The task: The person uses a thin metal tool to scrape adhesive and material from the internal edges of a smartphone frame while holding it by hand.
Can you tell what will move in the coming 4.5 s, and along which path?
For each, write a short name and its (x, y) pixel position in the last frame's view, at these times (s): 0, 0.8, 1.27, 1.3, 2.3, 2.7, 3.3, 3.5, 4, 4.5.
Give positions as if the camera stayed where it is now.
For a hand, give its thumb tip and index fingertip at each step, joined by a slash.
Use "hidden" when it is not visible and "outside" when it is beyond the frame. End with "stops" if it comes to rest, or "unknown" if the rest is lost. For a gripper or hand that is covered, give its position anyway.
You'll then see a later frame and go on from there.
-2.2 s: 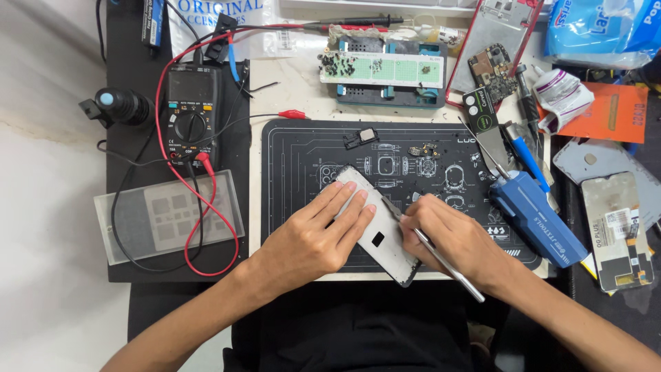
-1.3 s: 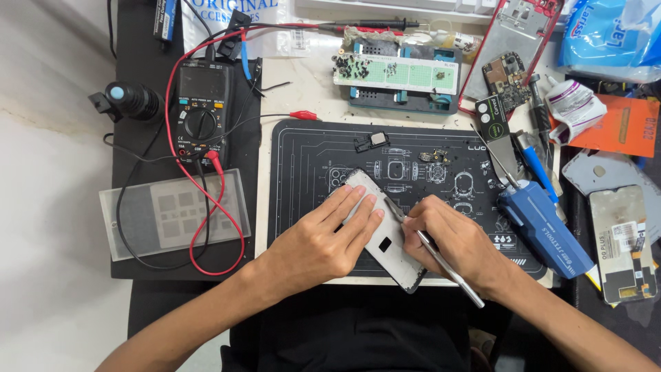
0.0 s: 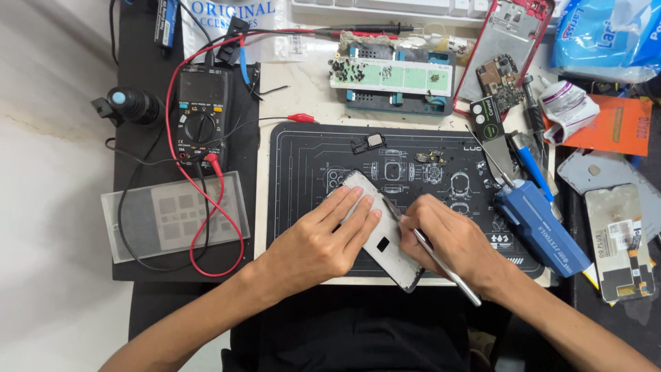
thin silver metal scraping knife: (431, 250) (430, 247) (429, 246) (425, 243) (433, 251) (432, 251) (425, 247) (432, 252) (444, 246) (440, 250)
right hand: (401, 233)/(411, 222) (401, 231)/(411, 223) (402, 230)/(412, 223) (401, 229)/(413, 222) (401, 236)/(410, 226) (399, 233)/(409, 222) (399, 229)/(408, 221) (399, 237)/(410, 227) (414, 228)/(420, 215) (408, 233)/(419, 223)

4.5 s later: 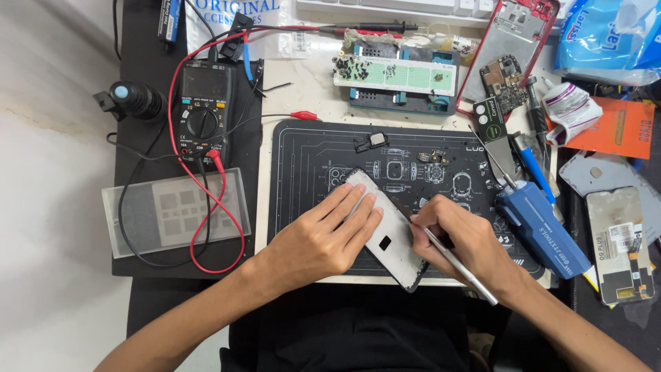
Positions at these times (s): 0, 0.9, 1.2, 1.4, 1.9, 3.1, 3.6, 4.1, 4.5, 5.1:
thin silver metal scraping knife: (443, 251) (440, 243) (437, 241) (433, 240) (440, 244) (433, 240) (436, 243) (432, 236) (428, 236) (421, 230)
right hand: (411, 234)/(422, 224) (410, 234)/(419, 226) (410, 233)/(414, 225) (407, 230)/(411, 222) (408, 237)/(416, 225) (405, 230)/(412, 221) (406, 229)/(414, 222) (405, 231)/(411, 220) (401, 227)/(406, 216) (399, 224)/(403, 213)

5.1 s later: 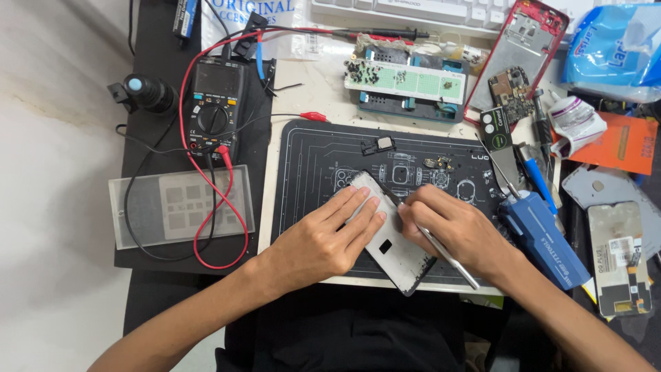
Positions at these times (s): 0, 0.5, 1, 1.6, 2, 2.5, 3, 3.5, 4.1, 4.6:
thin silver metal scraping knife: (427, 235) (435, 251) (434, 251) (428, 246) (427, 247) (424, 243) (430, 248) (423, 241) (422, 238) (417, 234)

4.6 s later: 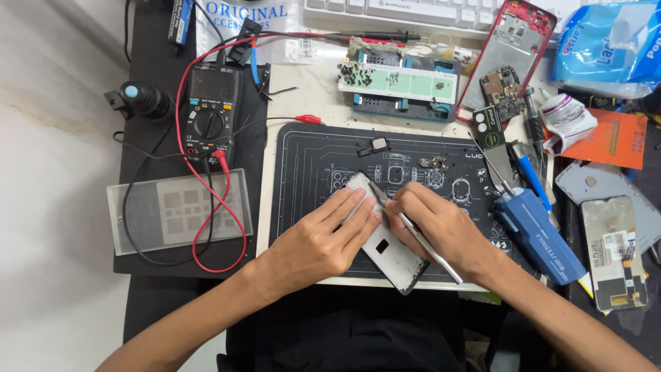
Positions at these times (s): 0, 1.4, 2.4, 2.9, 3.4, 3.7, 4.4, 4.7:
silver smartphone frame with black edges: (378, 232) (379, 233) (381, 233) (388, 240) (391, 244) (392, 245) stops
thin silver metal scraping knife: (414, 231) (437, 245) (438, 224) (441, 215) (441, 216) (453, 202) (422, 226) (421, 224)
left hand: (349, 232)/(372, 210) (355, 230)/(375, 212) (355, 234)/(374, 211) (365, 247)/(388, 224) (369, 249)/(389, 224) (368, 250)/(390, 226) stops
right hand: (393, 222)/(399, 211) (407, 236)/(415, 224) (408, 203)/(414, 190) (399, 206)/(398, 198) (406, 199)/(412, 194) (416, 177)/(437, 183) (393, 202)/(406, 198) (394, 203)/(407, 196)

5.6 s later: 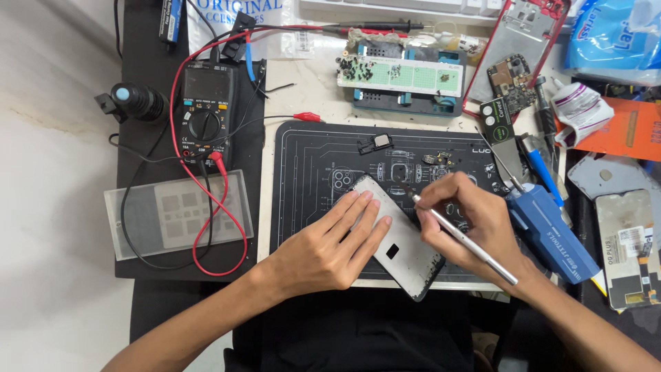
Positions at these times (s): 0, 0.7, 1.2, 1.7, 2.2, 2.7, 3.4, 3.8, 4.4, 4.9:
thin silver metal scraping knife: (454, 231) (443, 239) (439, 237) (428, 232) (432, 239) (426, 233) (427, 237) (419, 231) (434, 244) (428, 243)
right hand: (422, 219)/(429, 204) (408, 225)/(419, 213) (406, 223)/(418, 214) (403, 228)/(412, 213) (404, 229)/(410, 216) (400, 226)/(410, 216) (399, 224)/(406, 216) (395, 222)/(406, 215) (402, 230)/(412, 220) (401, 231)/(408, 219)

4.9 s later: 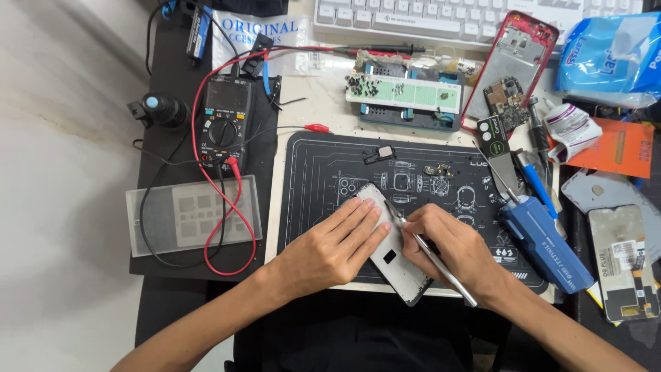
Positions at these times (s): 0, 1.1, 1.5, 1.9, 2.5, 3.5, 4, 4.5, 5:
thin silver metal scraping knife: (430, 253) (432, 247) (429, 248) (428, 247) (421, 244) (417, 237) stops
right hand: (404, 241)/(410, 230) (404, 237)/(413, 226) (401, 238)/(412, 227) (400, 236)/(410, 225) (398, 235)/(402, 220) (393, 227)/(402, 217) stops

